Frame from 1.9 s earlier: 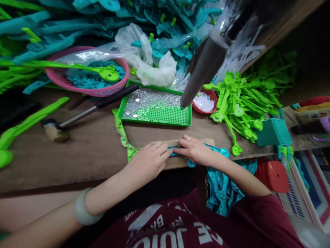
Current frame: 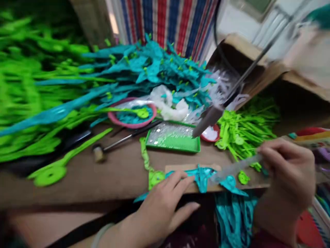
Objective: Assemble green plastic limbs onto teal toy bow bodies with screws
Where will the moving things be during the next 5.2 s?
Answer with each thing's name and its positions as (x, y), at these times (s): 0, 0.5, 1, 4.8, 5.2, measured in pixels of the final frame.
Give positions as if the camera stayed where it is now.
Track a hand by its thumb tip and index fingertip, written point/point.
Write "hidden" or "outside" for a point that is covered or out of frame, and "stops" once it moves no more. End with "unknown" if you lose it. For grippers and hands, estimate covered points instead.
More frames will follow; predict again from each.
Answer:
teal toy bow body: (202, 178) (201, 178) (203, 178) (195, 177) (200, 184)
green plastic limb, hollow half: (148, 165) (145, 166) (144, 174) (137, 186) (99, 155)
translucent plastic blade insert: hidden (115, 174) (138, 170) (123, 189) (123, 189)
green plastic limb, cover half: hidden hidden hidden (67, 105) (128, 231)
left hand: (193, 200)/(196, 181) (129, 178)/(126, 177) (145, 183)/(143, 184) (60, 106)/(30, 108) (134, 231)/(111, 224)

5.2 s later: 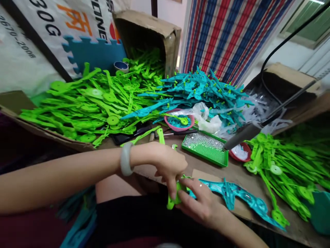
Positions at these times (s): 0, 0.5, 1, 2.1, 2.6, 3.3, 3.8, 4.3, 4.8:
teal toy bow body: (227, 192) (231, 190) (238, 191) (241, 197) (236, 197) (231, 202) (229, 194) stops
translucent plastic blade insert: (171, 166) (171, 166) (170, 161) (173, 152) (176, 163) (178, 165) (172, 162) (169, 163) (167, 162)
green plastic limb, cover half: (174, 194) (180, 164) (183, 165) (181, 170) (178, 167) (176, 169) (171, 165) (168, 166) (167, 165)
left hand: (176, 198)/(166, 183) (177, 187)/(175, 169) (182, 197)/(180, 169) (177, 173)/(179, 167) (175, 165)/(169, 154) (185, 162)/(181, 163) (183, 174)/(178, 173) (181, 175)/(176, 173) (181, 175)/(176, 175)
right hand: (180, 198)/(177, 189) (191, 191)/(184, 179) (188, 191)/(182, 181) (190, 193)/(187, 185) (191, 202)/(189, 189) (192, 200)/(188, 191) (183, 182)/(187, 178) (179, 186)/(184, 183) (178, 180)/(183, 183)

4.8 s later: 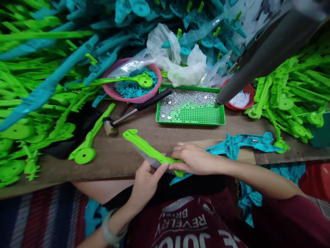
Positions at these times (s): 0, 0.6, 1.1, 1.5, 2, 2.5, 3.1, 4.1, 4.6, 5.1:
teal toy bow body: (230, 145) (226, 151) (226, 151) (226, 151) (226, 151) (226, 151) (226, 151) (212, 179) (223, 150) (223, 150)
translucent plastic blade insert: (145, 154) (156, 152) stops
green plastic limb, cover half: (152, 151) (168, 153) (169, 156) (164, 149) (169, 150) (169, 150) (167, 150) (168, 146) (165, 146) (176, 165)
gray electric screwdriver: (268, 55) (268, 55) (233, 53) (216, 68) (208, 56) (132, 104) (213, 67) (142, 155) hidden hidden
left hand: (168, 163)/(165, 159) (147, 135)/(143, 128) (190, 122)/(187, 112) (180, 184)/(185, 169) (182, 176)/(191, 164) (183, 176)/(190, 164) (184, 176)/(193, 166) (187, 177)/(192, 171) (180, 179)/(190, 171) (191, 148)/(193, 157)
right hand: (167, 170)/(175, 166) (223, 119)/(235, 104) (199, 82)/(205, 64) (192, 85)/(198, 72) (166, 89)/(169, 77) (114, 128)/(123, 120) (184, 82)/(190, 70) (155, 163)/(154, 136) (155, 170)/(133, 143) unknown

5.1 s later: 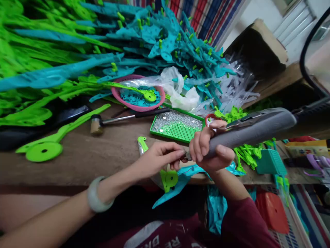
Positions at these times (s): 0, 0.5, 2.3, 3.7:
teal toy bow body: (199, 170) (199, 170) (212, 166) (178, 187)
translucent plastic blade insert: (156, 179) (156, 179) (156, 179) (131, 155)
green plastic limb, cover half: (164, 176) (164, 176) (151, 156) (133, 157)
gray electric screwdriver: (247, 131) (220, 109) (201, 222) (224, 103)
left hand: (186, 154)/(184, 164) (175, 139)/(178, 139) (165, 185)/(174, 178) (176, 192)/(189, 185)
right hand: (219, 150)/(224, 128) (203, 111)/(206, 104) (163, 208)/(168, 198) (215, 192)/(212, 196)

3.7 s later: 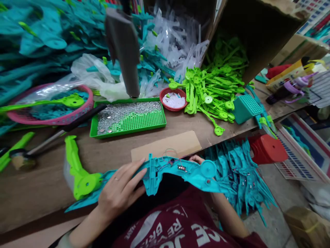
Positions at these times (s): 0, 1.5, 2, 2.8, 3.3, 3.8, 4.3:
teal toy bow body: (153, 174) hidden (195, 157) (137, 164) (142, 158) stops
translucent plastic blade insert: (68, 172) hidden hidden (54, 170) stops
green plastic limb, cover half: (78, 172) hidden hidden (66, 166) stops
green plastic limb, hollow half: hidden (203, 81) (186, 111) (126, 217) (127, 202) (134, 196) (138, 199)
left hand: (142, 181)/(147, 170) (210, 80)/(211, 86) unknown

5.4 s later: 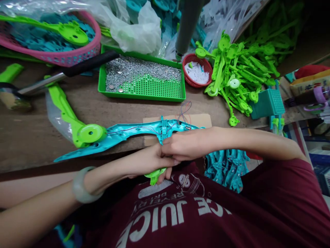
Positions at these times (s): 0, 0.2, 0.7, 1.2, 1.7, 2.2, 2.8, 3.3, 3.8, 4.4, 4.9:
teal toy bow body: (163, 129) (155, 130) stops
green plastic limb, hollow half: (157, 174) (167, 160) (154, 119) (175, 123) (173, 141) (171, 139) (171, 133) (174, 125) (179, 124) (182, 126) (188, 128)
left hand: (183, 166)/(171, 175) (183, 156)/(175, 167) (166, 129)/(171, 124) (177, 138)/(172, 148) (184, 152)/(178, 160) (179, 138)/(174, 153) (181, 130)/(176, 142) (177, 126)/(173, 139) (178, 130)/(176, 136) (178, 134)/(177, 139) (185, 138)/(182, 143)
right hand: (171, 161)/(171, 162) (179, 150)/(172, 147) (181, 128)/(186, 132) (180, 150)/(162, 149) (184, 125)/(189, 128) (179, 121)/(181, 120) (187, 119)/(188, 121) (180, 123)/(179, 124) (185, 123)/(182, 123) (184, 125)/(184, 126) (189, 128)/(192, 123)

